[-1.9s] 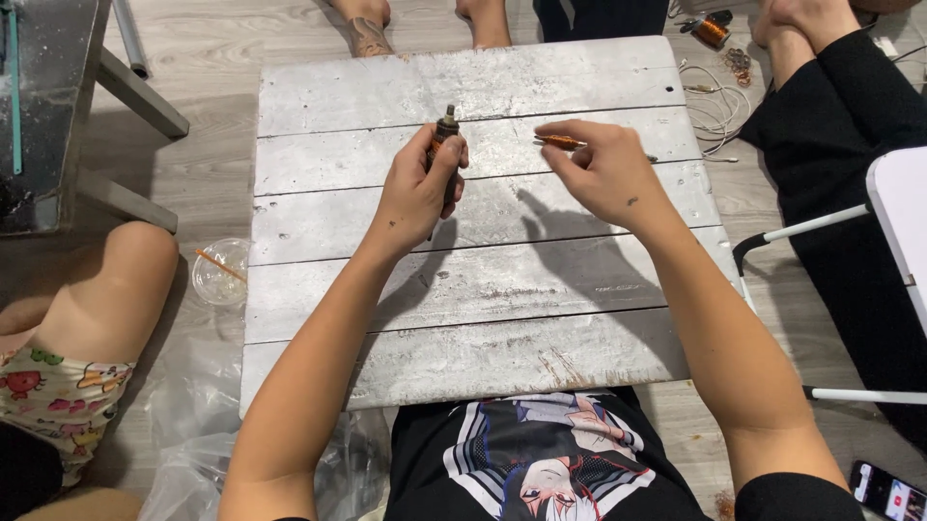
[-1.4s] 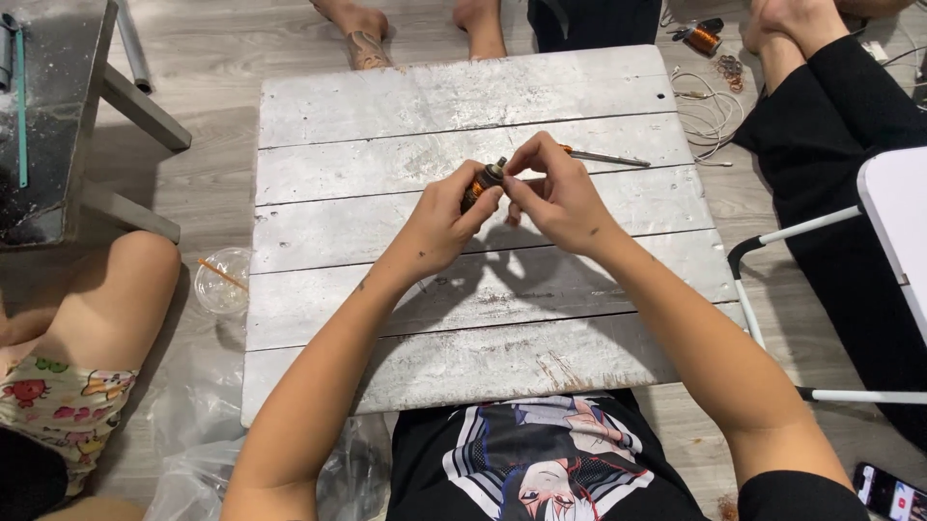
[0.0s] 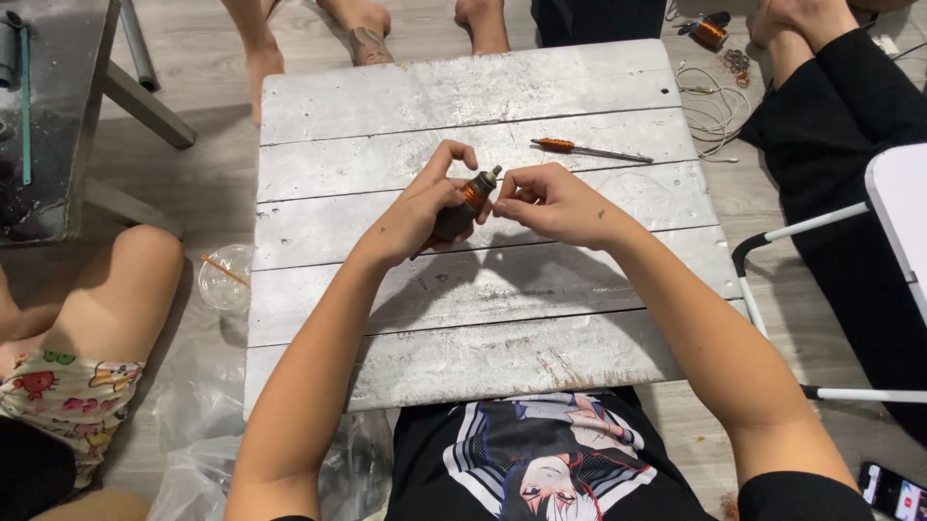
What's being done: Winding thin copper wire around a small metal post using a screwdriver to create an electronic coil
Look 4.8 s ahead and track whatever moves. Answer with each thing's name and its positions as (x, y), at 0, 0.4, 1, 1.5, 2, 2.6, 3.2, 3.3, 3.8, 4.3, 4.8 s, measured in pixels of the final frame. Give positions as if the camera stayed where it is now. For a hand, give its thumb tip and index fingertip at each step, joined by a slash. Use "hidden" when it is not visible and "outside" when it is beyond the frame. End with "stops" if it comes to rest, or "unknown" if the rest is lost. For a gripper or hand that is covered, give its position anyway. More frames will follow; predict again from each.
dark motor armature with copper winding: (463, 205) (470, 250) (483, 238) (471, 204) (464, 186) (473, 191) (476, 188) (476, 188) (473, 185) (474, 184) (480, 183)
left hand: (459, 194)/(478, 166) (474, 231)/(485, 203) (488, 230)/(482, 214) (478, 184)/(489, 203) (473, 167)/(483, 181) (486, 177)/(490, 196) (487, 178)/(494, 193) (486, 178)/(493, 192) (480, 169)/(495, 182) (485, 173)/(495, 186) (492, 180)/(496, 184)
right hand: (502, 203)/(505, 216) (509, 220)/(510, 230) (503, 224)/(508, 223) (506, 196)/(495, 191) (515, 174)/(508, 168) (516, 172)/(505, 172) (502, 185)/(498, 188) (500, 189)/(495, 190) (506, 180)/(507, 180) (520, 166)/(517, 165) (515, 171)/(510, 173)

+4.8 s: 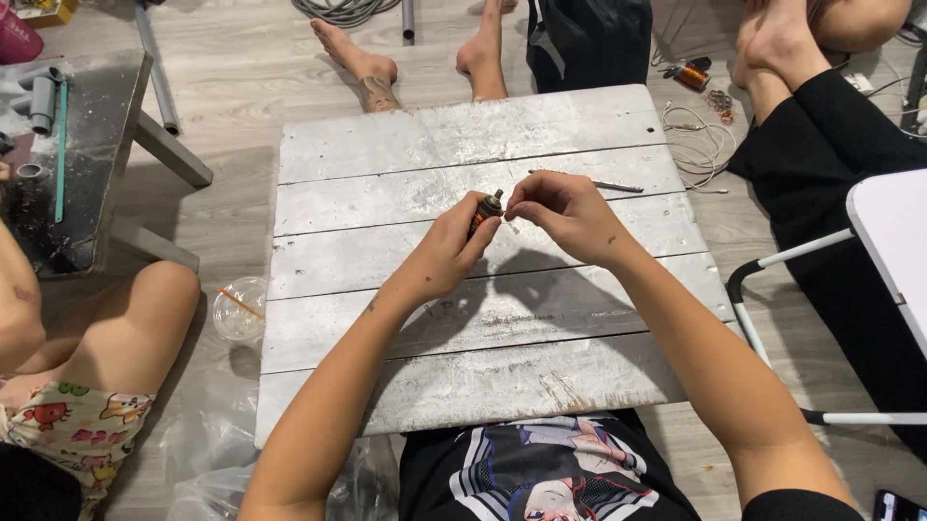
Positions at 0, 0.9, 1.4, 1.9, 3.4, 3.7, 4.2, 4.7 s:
dark motor armature with copper winding: (482, 217) (494, 218) (489, 216) (487, 212) (467, 204) (473, 209) (470, 212) (477, 229)
left hand: (493, 215)/(496, 217) (499, 224)/(495, 209) (497, 220)/(494, 203) (491, 214)/(488, 201) (482, 202)/(482, 198) (489, 207)/(488, 205) (491, 213)/(489, 202) (496, 237)/(490, 198)
right hand: (514, 206)/(509, 208) (511, 230)/(510, 227) (514, 222)/(504, 215) (508, 233)/(499, 234) (513, 231)/(498, 194) (501, 223)/(497, 217) (506, 217)/(501, 221) (509, 224)/(505, 223)

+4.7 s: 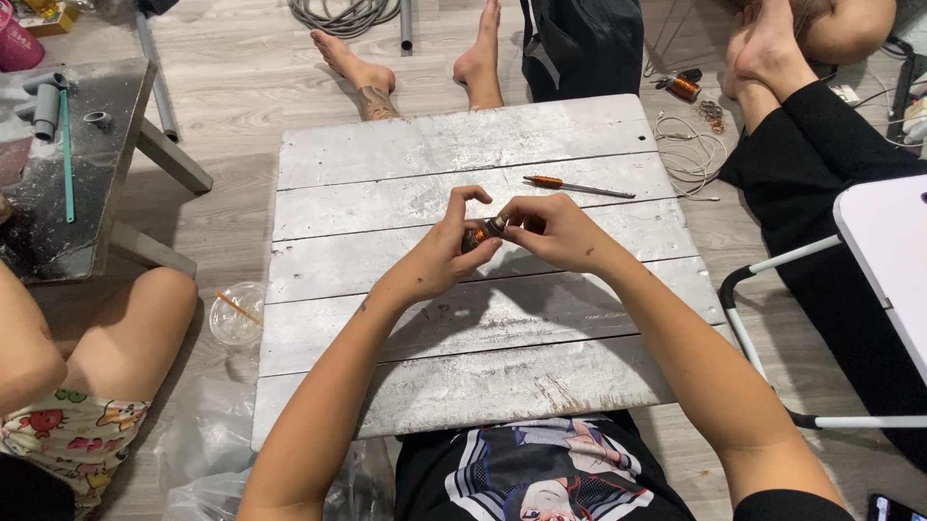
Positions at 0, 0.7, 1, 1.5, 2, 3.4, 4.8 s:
dark motor armature with copper winding: (475, 236) (485, 254) (474, 234) (462, 224) (457, 200) (468, 250) (483, 276)
left hand: (493, 243)/(487, 205) (502, 263)/(485, 226) (488, 257)/(470, 209) (481, 240)/(463, 222) (462, 219)/(453, 188) (481, 270)/(477, 255) (479, 301)/(484, 275)
right hand: (506, 231)/(502, 230) (495, 247)/(498, 245) (497, 246)/(498, 241) (500, 240)/(497, 234) (494, 237)/(490, 235) (498, 241)/(497, 240) (503, 240)/(506, 234)

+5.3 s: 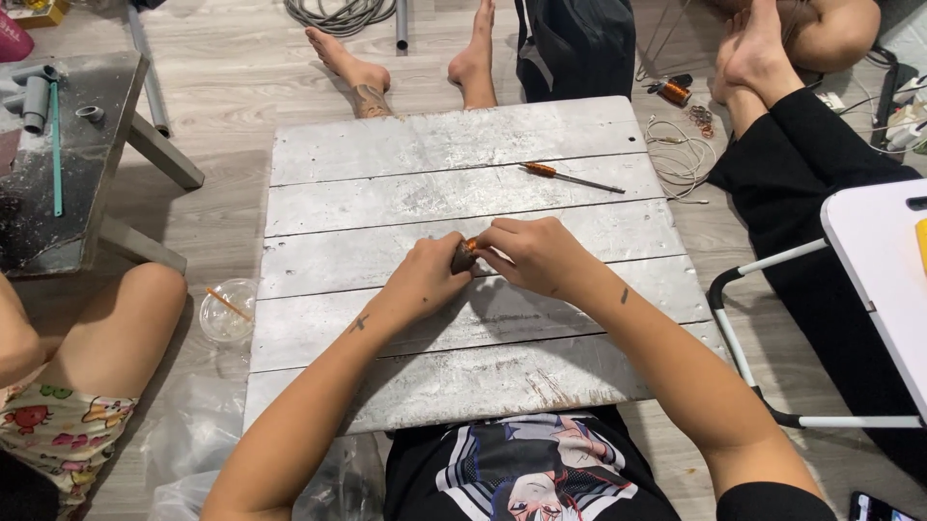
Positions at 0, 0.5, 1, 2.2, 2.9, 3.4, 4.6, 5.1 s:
dark motor armature with copper winding: (465, 253) (460, 239) (458, 238) (478, 267) (475, 262) (459, 238) (476, 277) (461, 253)
left hand: (470, 276)/(463, 258) (476, 256)/(469, 247) (475, 258)/(469, 247) (483, 291)/(485, 267) (473, 284)/(470, 263) (482, 251)/(471, 253) (481, 305)/(476, 293) (471, 277)/(464, 263)

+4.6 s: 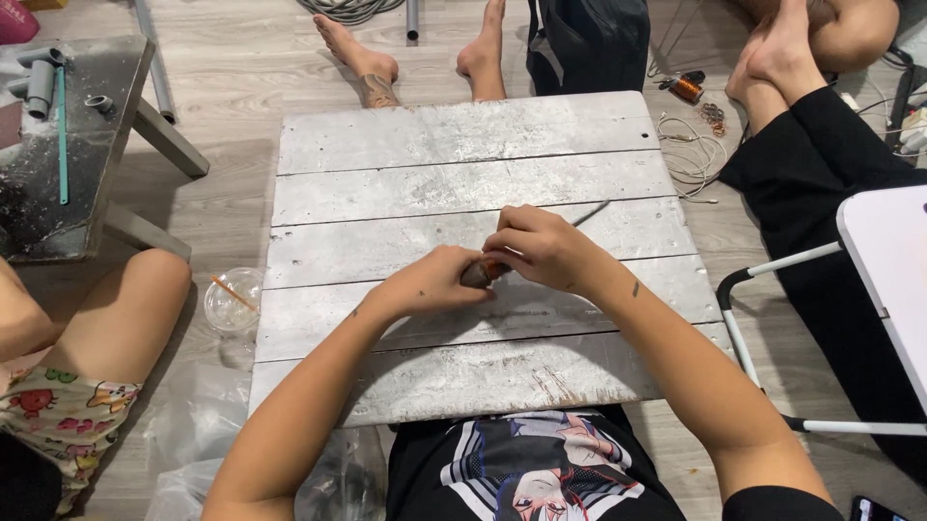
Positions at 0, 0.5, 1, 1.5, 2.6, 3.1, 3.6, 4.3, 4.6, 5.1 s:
dark motor armature with copper winding: (482, 272) (467, 248) (463, 245) (457, 234) (426, 199) (372, 167) (291, 151) (221, 154) (215, 152) (228, 150)
thin metal rod with copper coil: (577, 223) (577, 223) (577, 223) (577, 223) (550, 228) (551, 212) (587, 193) (639, 180) (642, 178) (634, 175)
left hand: (486, 300)/(482, 288) (477, 272)/(469, 257) (473, 269)/(464, 244) (476, 255)/(466, 246) (440, 203)/(436, 207) (384, 163)/(387, 173) (300, 144)/(312, 153) (230, 146)/(240, 149) (229, 136)/(237, 151) (242, 139)/(252, 146)
right hand: (490, 249)/(490, 247) (491, 240)/(492, 240) (493, 242)/(491, 241) (488, 252)/(488, 250) (507, 250)/(508, 228) (518, 214)/(513, 207) (543, 196)/(537, 188) (599, 169)/(597, 163) (600, 166)/(602, 167) (592, 166)/(590, 160)

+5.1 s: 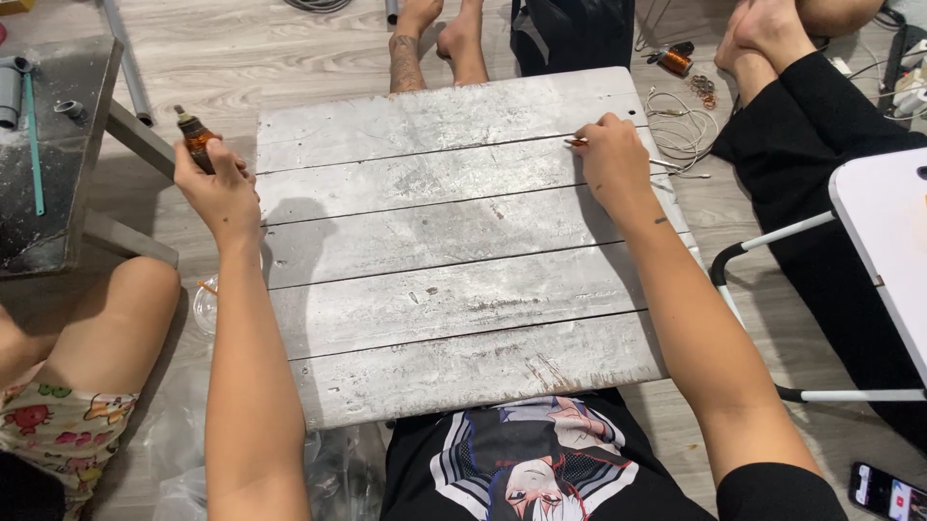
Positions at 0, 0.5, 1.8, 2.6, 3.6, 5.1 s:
dark motor armature with copper winding: (198, 146) (342, 165) (454, 238) (449, 230) (459, 230) (445, 214)
thin metal rod with copper coil: (623, 153) (583, 160) (529, 197) (528, 198) (529, 190) (529, 190)
left hand: (212, 134)/(224, 141) (359, 174)/(350, 153) (459, 248)/(455, 223) (456, 239)/(450, 213) (468, 240)/(460, 214) (464, 224)/(448, 221)
right hand: (580, 146)/(578, 140) (547, 160)/(536, 157) (496, 202)/(486, 197) (488, 204)/(471, 195) (480, 241)/(468, 247) (476, 229)/(473, 225)

